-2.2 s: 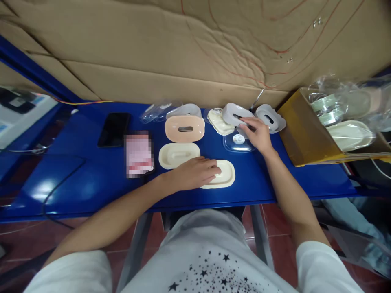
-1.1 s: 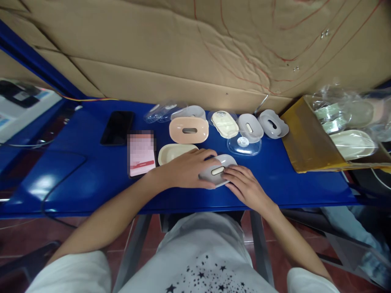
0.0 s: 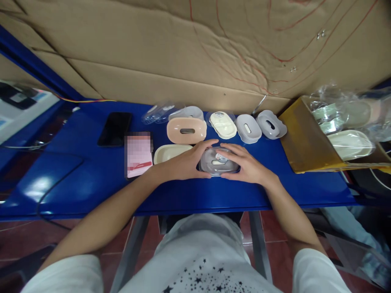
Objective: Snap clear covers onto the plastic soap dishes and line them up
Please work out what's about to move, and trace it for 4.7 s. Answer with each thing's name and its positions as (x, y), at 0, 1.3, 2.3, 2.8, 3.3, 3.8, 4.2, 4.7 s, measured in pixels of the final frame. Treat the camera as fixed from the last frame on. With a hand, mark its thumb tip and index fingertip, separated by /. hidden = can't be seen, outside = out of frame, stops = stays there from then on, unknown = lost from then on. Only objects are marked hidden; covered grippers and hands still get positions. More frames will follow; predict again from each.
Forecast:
grey slotted soap dish insert: (218, 163) (218, 158) (218, 155) (216, 147) stops
clear soap dish cover: (218, 160) (218, 156) (218, 154) (216, 145) stops
grey slotted soap dish insert: (248, 129) (249, 149) (255, 126) (254, 128) (254, 128) (255, 159) (234, 171) (231, 176)
cream soap dish base: hidden hidden (244, 149) (243, 148) (229, 182) (228, 178) (225, 182) hidden
left hand: (212, 177)/(217, 141) (211, 171)/(218, 148) (211, 167)/(216, 145) (208, 155)/(214, 140) (219, 191)/(223, 188) (216, 187)/(229, 173) (217, 186)/(233, 169) (216, 189)/(224, 179)
right hand: (222, 175)/(215, 152) (242, 143)/(243, 138) (260, 132)/(259, 131) (242, 161)/(239, 153) (243, 192)/(234, 186) (254, 176)/(245, 170) (242, 189)/(231, 186) (231, 195)/(220, 184)

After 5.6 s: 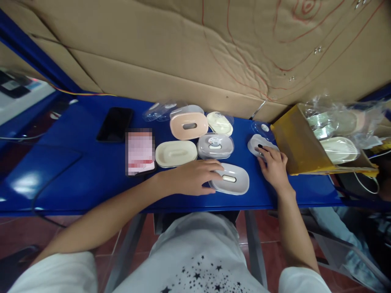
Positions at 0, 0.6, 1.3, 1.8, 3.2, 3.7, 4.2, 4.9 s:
grey slotted soap dish insert: (229, 179) (226, 184) (226, 180) (226, 182) (226, 185) (227, 187) (227, 187) (247, 156)
clear soap dish cover: hidden (235, 126) (247, 119) (226, 180) (227, 183) (227, 185) (228, 186) (248, 154)
grey slotted soap dish insert: (262, 147) (270, 151) stops
cream soap dish base: (176, 153) (176, 153) (176, 153) (176, 153) (176, 153) (176, 153) (176, 153) (181, 167)
left hand: (216, 190)/(224, 182) (216, 204)/(220, 192) (216, 196)/(220, 188) (214, 198)/(219, 169) (218, 201)/(223, 178) (218, 203)/(224, 175) (219, 203)/(226, 175) (191, 182)/(199, 173)
right hand: (260, 157)/(257, 148) (236, 128)/(232, 127) (259, 132)/(255, 122) (239, 196)/(237, 182) (235, 201)/(232, 192) (234, 204)/(230, 192) (232, 204)/(229, 192) (247, 169)/(250, 151)

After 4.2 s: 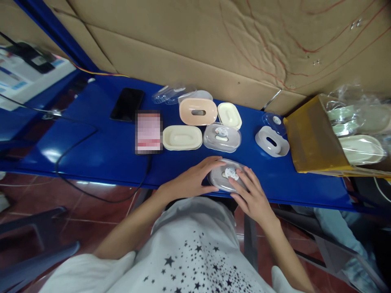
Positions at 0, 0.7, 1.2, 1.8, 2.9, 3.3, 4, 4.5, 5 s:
grey slotted soap dish insert: (229, 176) (253, 147) stops
clear soap dish cover: (229, 174) (254, 145) stops
grey slotted soap dish insert: (272, 142) (272, 142) (286, 149) (219, 170) (210, 175) (208, 175) (210, 172) (211, 174) (210, 177)
cream soap dish base: (182, 138) (185, 152) (202, 171) (204, 177) hidden hidden hidden hidden hidden
clear soap dish cover: (274, 123) (274, 123) (274, 123) (274, 123) (274, 123) (274, 123) (273, 123) (250, 142) (211, 175)
left hand: (219, 189)/(228, 163) (193, 167)/(202, 159) (202, 185)/(211, 176) (202, 188)/(199, 158) (202, 191)/(202, 161) (201, 193)/(206, 168) (199, 187)/(206, 167) (201, 189)/(200, 159) (202, 191)/(201, 157)
right hand: (232, 193)/(229, 180) (251, 161)/(256, 142) (283, 163)/(284, 161) (232, 189)/(222, 191) (218, 183)/(207, 173) (219, 180)/(202, 174) (267, 127)/(277, 118) unknown

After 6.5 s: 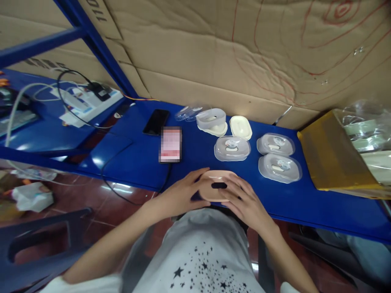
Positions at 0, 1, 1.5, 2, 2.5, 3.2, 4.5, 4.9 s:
peach slotted soap dish insert: (219, 186) (244, 179) (260, 175) (225, 182) (227, 189) (229, 183) (232, 193) (232, 189)
cream soap dish base: (216, 129) (222, 126) (221, 182) (215, 191) hidden hidden hidden hidden
clear soap dish cover: (195, 113) (195, 113) (195, 113) (195, 113) (195, 113) (195, 116) (232, 189) (233, 188)
left hand: (206, 200)/(214, 180) (219, 130)/(219, 128) (224, 198)/(225, 196) (213, 198)/(215, 173) (215, 206)/(223, 184) (200, 118)/(200, 114) (224, 211)/(235, 194) (222, 202)/(234, 198)
right hand: (225, 202)/(218, 191) (243, 194)/(241, 183) (261, 193)/(260, 182) (232, 200)/(225, 189) (230, 206)/(224, 195) (234, 199)/(233, 185) (233, 211)/(238, 190) (234, 208)/(238, 191)

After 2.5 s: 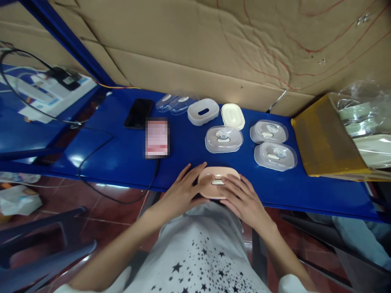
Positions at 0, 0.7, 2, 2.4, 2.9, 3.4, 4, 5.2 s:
peach slotted soap dish insert: (219, 182) (221, 176) (223, 186) (224, 183) (222, 181) (237, 176) (259, 167) (260, 169)
clear soap dish cover: (181, 104) (182, 105) (223, 183) (224, 181) (224, 179) (238, 174) (260, 165) (261, 167)
grey slotted soap dish insert: (203, 112) (203, 112) (203, 112) (203, 112) (203, 112) (203, 112) (209, 124) (209, 161)
left hand: (208, 200)/(215, 178) (187, 108)/(187, 103) (217, 204)/(227, 187) (214, 196)/(226, 191) (218, 197)/(223, 177) (222, 182)/(225, 156) (206, 141)/(211, 131) unknown
right hand: (223, 199)/(216, 189) (227, 191)/(226, 178) (226, 203)/(230, 183) (227, 200)/(229, 184) (231, 196)/(231, 174) (242, 191)/(248, 172) (258, 187)/(256, 171) (211, 176)/(203, 168)

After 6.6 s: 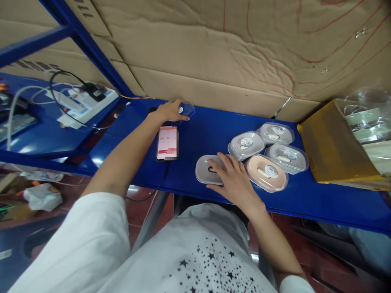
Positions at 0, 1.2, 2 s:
grey slotted soap dish insert: (213, 169) (215, 176) (204, 152)
clear soap dish cover: hidden (215, 173) (205, 150)
right hand: (209, 184)/(209, 162) (222, 191)/(221, 170) (261, 190)/(269, 174)

